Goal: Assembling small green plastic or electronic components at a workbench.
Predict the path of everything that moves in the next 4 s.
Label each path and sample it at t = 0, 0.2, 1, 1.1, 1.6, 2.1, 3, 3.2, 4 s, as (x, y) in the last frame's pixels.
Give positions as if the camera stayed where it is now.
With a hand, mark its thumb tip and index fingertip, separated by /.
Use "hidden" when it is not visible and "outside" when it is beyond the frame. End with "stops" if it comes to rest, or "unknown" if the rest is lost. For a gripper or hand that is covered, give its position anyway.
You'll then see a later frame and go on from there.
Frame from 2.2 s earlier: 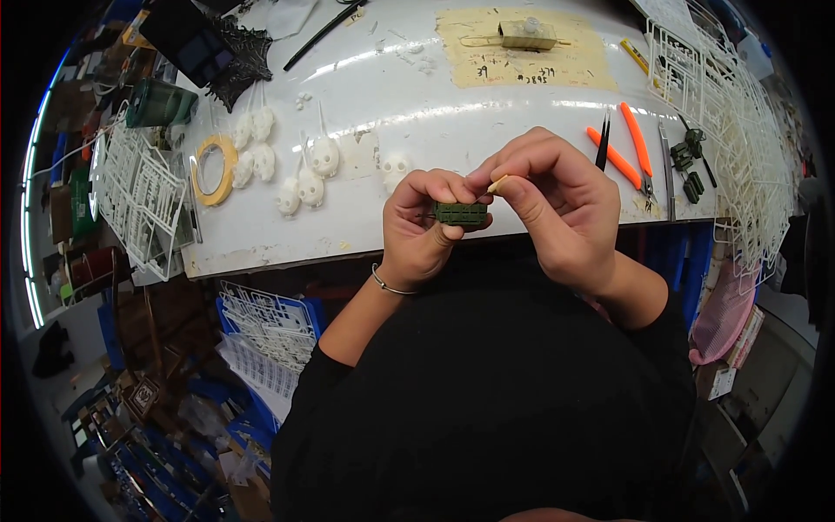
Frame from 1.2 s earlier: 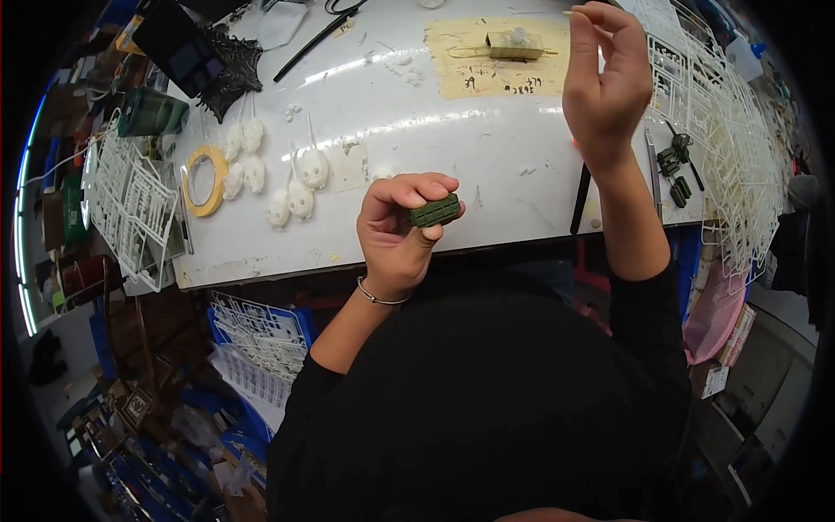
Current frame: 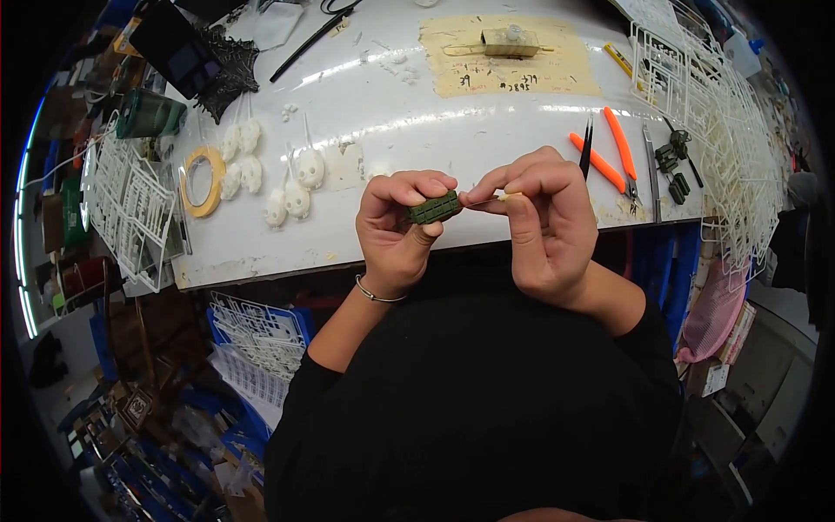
green plastic model assembly: (437, 210) (437, 209) (459, 202) (447, 202) (418, 197) (419, 181) (408, 189) (405, 188) (420, 182)
thin needle applicator with a tan handle: (496, 197) (498, 198) (552, 6) (546, 6) (515, 7) (479, 149) (457, 166) (452, 164) outside
right hand: (502, 202)/(509, 189) (502, 202)/(510, 189) (554, 6)/(557, 0) (540, 10)/(543, 8) (515, 10)/(518, 7) (500, 142)/(498, 134) (465, 161)/(474, 152) (459, 165)/(469, 157) outside

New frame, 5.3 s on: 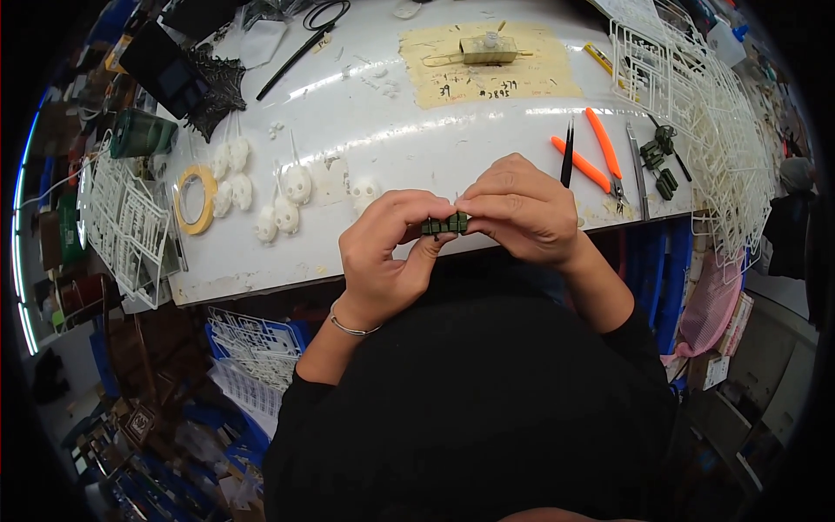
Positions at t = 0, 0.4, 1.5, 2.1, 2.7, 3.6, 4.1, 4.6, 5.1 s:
green plastic model assembly: (445, 224) (447, 226) (447, 225) (447, 221) (449, 214) (483, 205) (525, 183) stops
green plastic model assembly: (667, 184) (667, 184) (667, 184) (667, 184) (667, 184) (667, 184) (678, 189) (623, 198) (522, 224)
left hand: (443, 233)/(449, 211) (443, 230)/(450, 210) (447, 229)/(413, 192) (440, 230)/(405, 190) (438, 230)/(405, 184) (589, 221)/(594, 178) (675, 217)/(689, 215) (681, 240)/(693, 218) (597, 244)/(614, 214)

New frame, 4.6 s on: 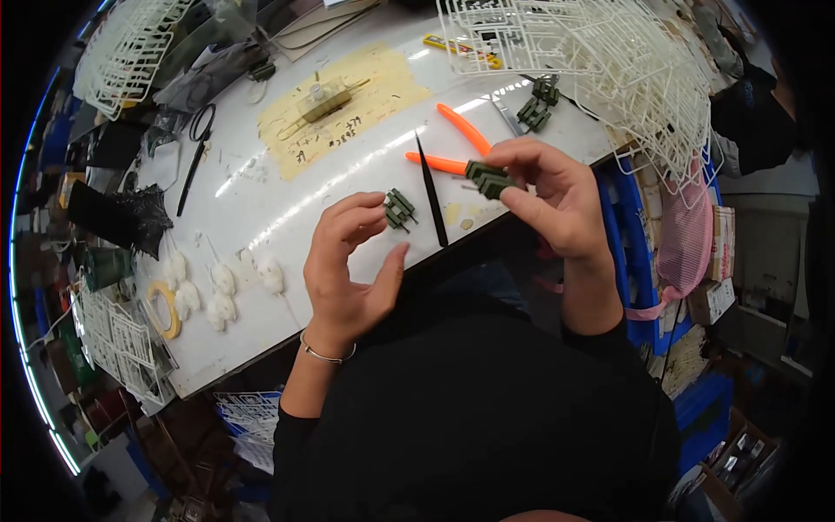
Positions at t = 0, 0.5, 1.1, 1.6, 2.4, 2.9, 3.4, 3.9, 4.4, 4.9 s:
green plastic model assembly: (489, 179) (382, 252) (372, 258) (370, 260) (369, 261) (371, 263) (372, 270) (371, 273) (370, 278) (363, 272)
left hand: (409, 247)/(394, 218) (295, 296)/(269, 275) (279, 304)/(236, 280) (278, 302)/(238, 278) (271, 300)/(231, 279) (269, 301)/(228, 282) (260, 305)/(224, 300) (258, 305)/(225, 314) (258, 306)/(227, 318) (269, 315)/(220, 301)
right hand: (505, 193)/(497, 165) (309, 291)/(284, 265) (300, 292)/(274, 279) (300, 292)/(273, 282) (296, 289)/(271, 278) (298, 293)/(269, 281) (293, 292)/(260, 288) (281, 293)/(256, 294) (275, 300)/(258, 303) (287, 302)/(260, 291)

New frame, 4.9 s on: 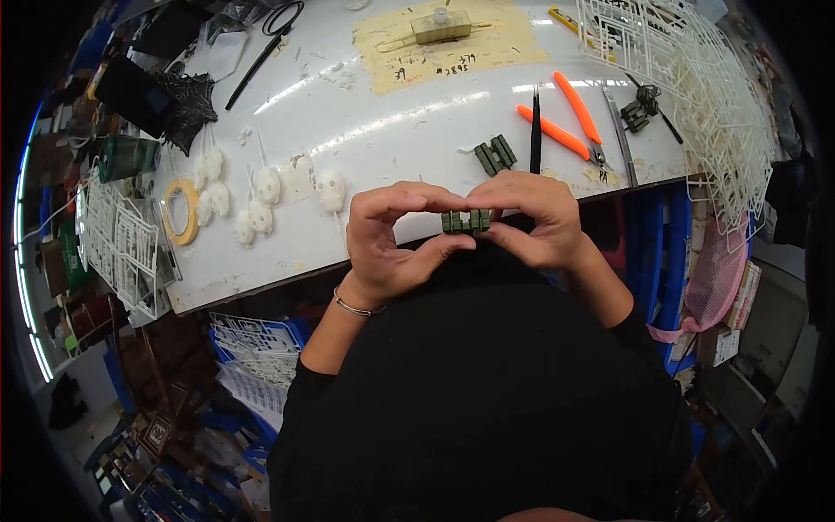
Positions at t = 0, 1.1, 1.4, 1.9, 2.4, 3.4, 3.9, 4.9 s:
green plastic model assembly: (466, 221) (454, 211) (453, 209) (441, 211) (437, 208) (439, 192) (438, 192) (454, 193)
left hand: (465, 241)/(419, 200) (444, 231)/(391, 188) (449, 229)/(390, 176) (445, 228)/(403, 168) (438, 215)/(395, 164) (427, 207)/(422, 174) (425, 207)/(426, 180) (441, 211)/(436, 177)
right hand: (486, 230)/(469, 205) (472, 218)/(453, 198) (473, 215)/(453, 196) (465, 215)/(443, 195) (463, 214)/(442, 192) (457, 205)/(443, 180) (451, 206)/(444, 177) (476, 209)/(466, 171)

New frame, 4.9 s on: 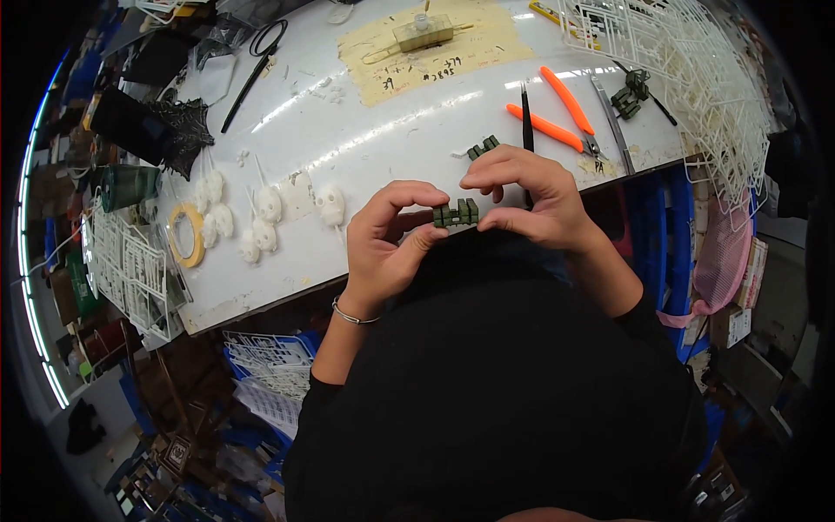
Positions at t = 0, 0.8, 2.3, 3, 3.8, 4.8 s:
green plastic model assembly: (455, 214) (448, 211) (432, 211) (430, 214) (416, 221) (422, 220)
left hand: (445, 231)/(437, 199) (445, 231)/(416, 183) (426, 229)/(402, 186) (426, 236)/(399, 192) (413, 239)/(403, 204) (408, 227)/(406, 210)
right hand: (478, 227)/(466, 193) (473, 216)/(455, 200) (462, 216)/(436, 192) (449, 226)/(430, 203) (437, 234)/(420, 211) (450, 220)/(433, 200)

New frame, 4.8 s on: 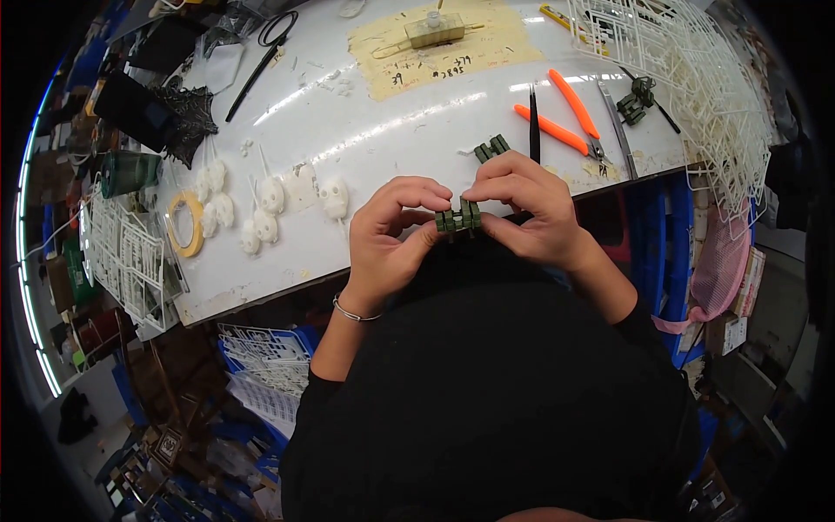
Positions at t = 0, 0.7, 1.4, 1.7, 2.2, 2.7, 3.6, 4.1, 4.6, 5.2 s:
green plastic model assembly: (458, 218) (450, 212) (453, 208) (450, 206) (456, 198) (452, 201) (460, 193) (450, 198) (398, 209) (432, 189)
left hand: (442, 225)/(443, 207) (435, 228)/(425, 193) (441, 224)/(423, 188) (440, 223)/(420, 186) (432, 220)/(424, 186) (432, 211)/(434, 179) (442, 214)/(430, 160) (439, 216)/(417, 152) (391, 228)/(368, 168) (437, 211)/(413, 169)
right hand: (484, 219)/(472, 199) (475, 216)/(461, 198) (476, 213)/(463, 191) (473, 213)/(461, 189) (458, 211)/(451, 184) (458, 212)/(455, 155) (485, 203)/(477, 177) (477, 208)/(468, 182) (422, 220)/(403, 195) (698, 116)/(698, 113)

